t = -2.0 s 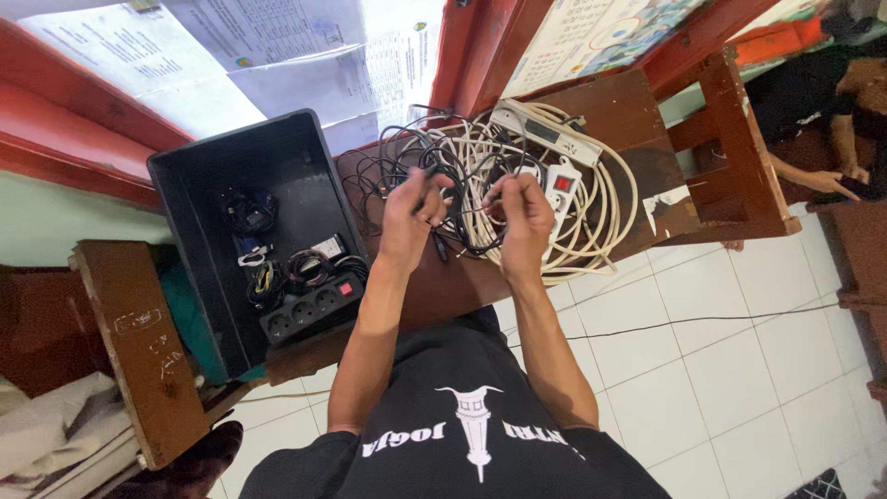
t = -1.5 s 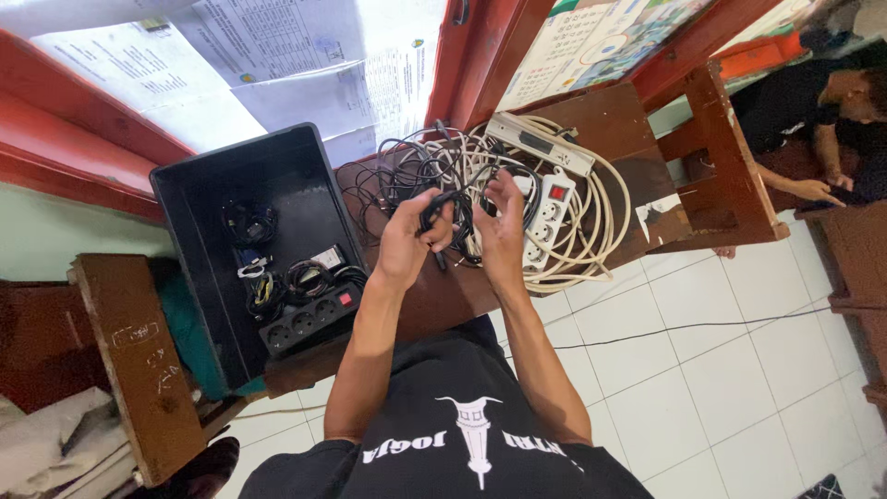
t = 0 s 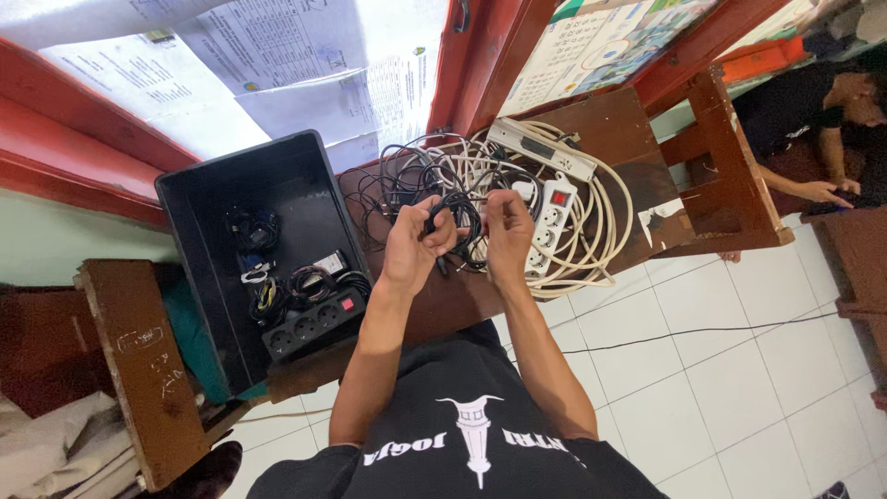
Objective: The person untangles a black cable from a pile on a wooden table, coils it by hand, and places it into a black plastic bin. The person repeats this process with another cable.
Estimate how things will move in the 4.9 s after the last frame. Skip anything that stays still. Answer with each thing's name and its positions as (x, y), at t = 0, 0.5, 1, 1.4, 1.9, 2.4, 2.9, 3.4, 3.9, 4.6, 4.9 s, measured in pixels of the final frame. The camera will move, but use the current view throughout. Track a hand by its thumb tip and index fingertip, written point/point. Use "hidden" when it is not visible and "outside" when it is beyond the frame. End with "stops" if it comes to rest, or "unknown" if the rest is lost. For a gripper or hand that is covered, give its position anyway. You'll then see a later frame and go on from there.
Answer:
coiled black cable: (455, 215) (463, 216) (471, 201) (476, 202) (466, 214) (458, 214) (449, 206) (439, 201) (444, 195) (446, 206) (450, 219)
left hand: (423, 207)/(435, 224) (437, 194)/(447, 223) (444, 190)/(459, 211) (466, 206)/(465, 198) (457, 200)/(465, 206) (450, 198)/(460, 217) (442, 192)/(448, 210) (434, 192)/(442, 188) (422, 186)/(430, 202) (417, 188)/(430, 196) (426, 198)/(435, 209)
right hand: (492, 195)/(486, 203) (502, 204)/(487, 195) (479, 206)/(473, 202) (484, 207)/(493, 183) (478, 215)/(492, 191) (474, 227)/(487, 218) (459, 233)/(463, 221) (536, 206)/(519, 213) (537, 202)/(515, 186) (488, 209)/(470, 215) (479, 223)/(465, 218)

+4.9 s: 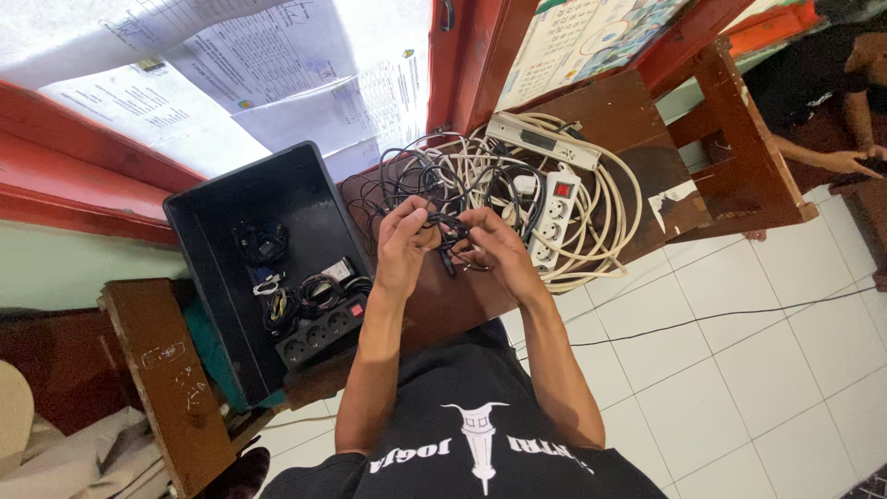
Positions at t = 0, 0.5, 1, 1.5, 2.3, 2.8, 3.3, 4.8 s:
coiled black cable: (446, 229) (462, 241) (456, 228) (455, 223) (458, 226) (446, 220) (464, 206) (467, 219)
left hand: (420, 210)/(431, 220) (448, 225)/(452, 238) (442, 212)/(449, 225) (435, 205)/(445, 204) (417, 203)/(459, 228) (407, 194)/(441, 218) (426, 201)/(462, 199) (432, 201)/(457, 222)
right hand: (477, 231)/(463, 227) (463, 235)/(449, 222) (479, 235)/(482, 235) (485, 225)/(469, 209) (475, 220)/(469, 202) (466, 233)/(464, 209) (485, 213)/(488, 203) (475, 212)/(486, 211)

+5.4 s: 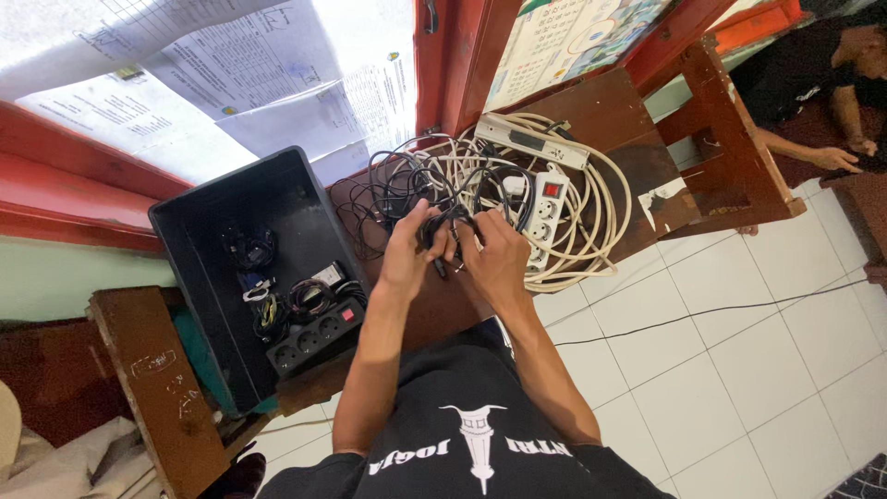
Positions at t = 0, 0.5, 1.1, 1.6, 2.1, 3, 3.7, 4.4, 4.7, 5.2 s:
coiled black cable: (449, 227) (438, 230) (441, 223) (445, 219) (450, 211) (451, 213) (440, 211) (443, 208) stops
left hand: (422, 202)/(443, 230) (414, 199)/(411, 238) (410, 195)/(415, 230) (413, 201)/(434, 225) (417, 208)/(458, 199) (413, 203)/(456, 200) (402, 200)/(442, 196) (408, 198)/(436, 203) (407, 196)/(432, 206) (415, 202)/(442, 211)
right hand: (461, 223)/(470, 228) (443, 229)/(455, 225) (470, 209)/(470, 208) (463, 223)/(469, 228) (477, 210)/(473, 216) (483, 212)/(473, 205) (461, 224)/(454, 227) (471, 226)/(463, 223) (476, 224)/(463, 219) (460, 221)/(464, 213)

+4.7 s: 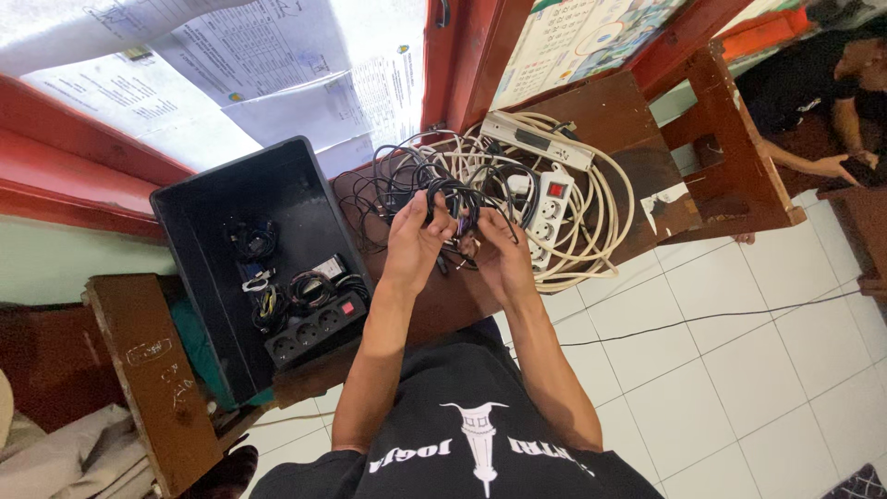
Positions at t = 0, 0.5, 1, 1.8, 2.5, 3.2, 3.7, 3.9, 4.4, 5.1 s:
coiled black cable: (452, 205) (457, 205) (439, 195) (454, 208) (476, 242) (459, 233) (459, 228) (458, 231) (457, 230) (453, 214)
left hand: (417, 191)/(442, 202) (426, 197)/(451, 208) (411, 193)/(436, 197) (446, 198)/(465, 206) (458, 211)/(488, 245) (438, 195)/(452, 225) (433, 190)/(445, 222) (434, 193)/(445, 223) (437, 194)/(449, 221) (427, 196)/(445, 210)
right hand: (485, 222)/(472, 216) (468, 219)/(473, 210) (446, 236)/(455, 233) (455, 279)/(443, 277) (520, 199)/(514, 191) (478, 218)/(477, 209) (466, 242)/(477, 214) (460, 246)/(461, 228) (458, 234)/(462, 220) (502, 212)/(497, 206)

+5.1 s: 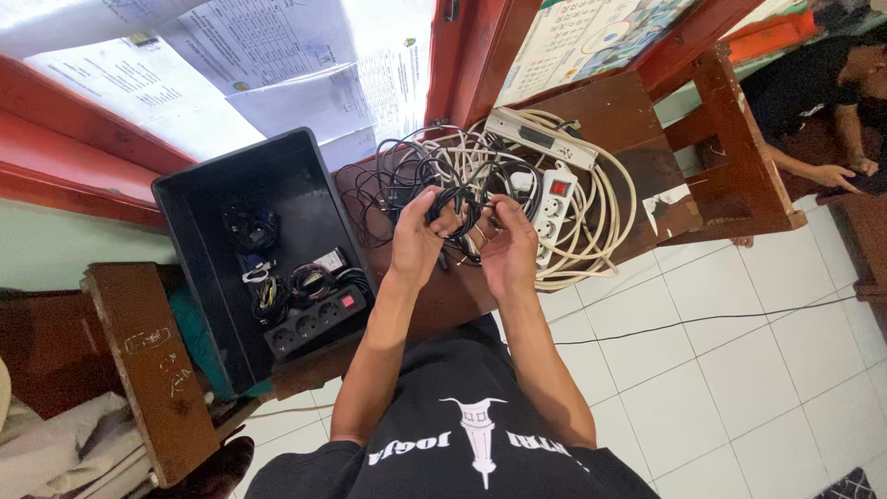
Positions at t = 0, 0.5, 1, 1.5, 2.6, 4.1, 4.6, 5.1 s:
coiled black cable: (455, 211) (443, 208) (441, 207) (440, 212) (466, 227) (473, 229) (481, 229) (485, 228)
left hand: (429, 192)/(447, 206) (414, 189)/(431, 202) (411, 186)/(428, 202) (410, 190)/(421, 208) (463, 219)/(470, 204) (470, 206)/(467, 200) (477, 207)/(476, 199) (479, 209)/(477, 200)
right hand: (503, 209)/(498, 203) (476, 217)/(480, 209) (471, 219)/(471, 207) (467, 226)/(470, 213) (476, 226)/(478, 217) (484, 212)/(481, 216) (493, 209)/(494, 208) (494, 211)/(497, 213)

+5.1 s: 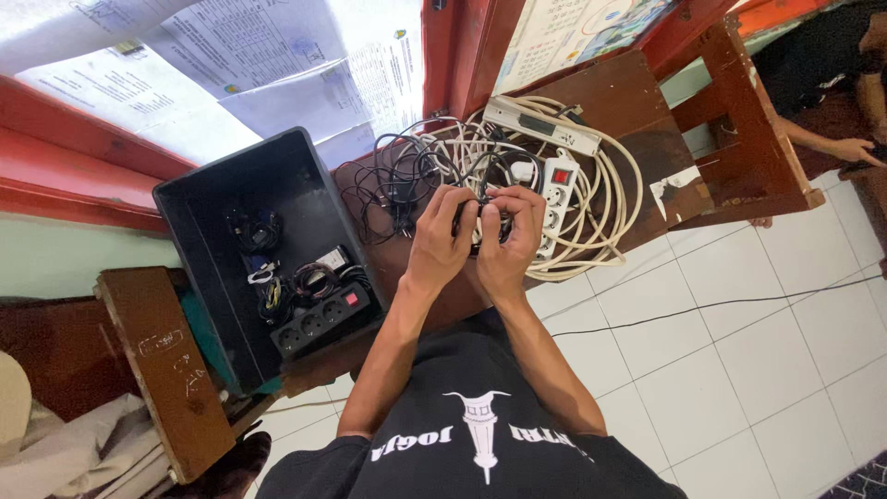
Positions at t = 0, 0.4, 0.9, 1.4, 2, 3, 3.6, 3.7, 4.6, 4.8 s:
coiled black cable: (480, 222) (479, 221) (469, 222) (462, 222) (454, 219) (463, 218) (462, 207) stops
left hand: (473, 203)/(470, 193) (471, 200)/(470, 189) (464, 198)/(471, 201) (458, 194)/(454, 201) (455, 198)/(449, 194) (437, 192)/(463, 207) (438, 193)/(466, 205) (440, 194)/(466, 204) (423, 193)/(442, 190) (424, 195)/(442, 191)
right hand: (488, 204)/(492, 206) (486, 201)/(487, 203) (485, 203)/(483, 202) (474, 211)/(475, 201) (463, 212)/(472, 209) (489, 202)/(491, 197) (482, 204)/(492, 196) (483, 202)/(489, 195) (482, 199)/(484, 184) (481, 199)/(486, 178)

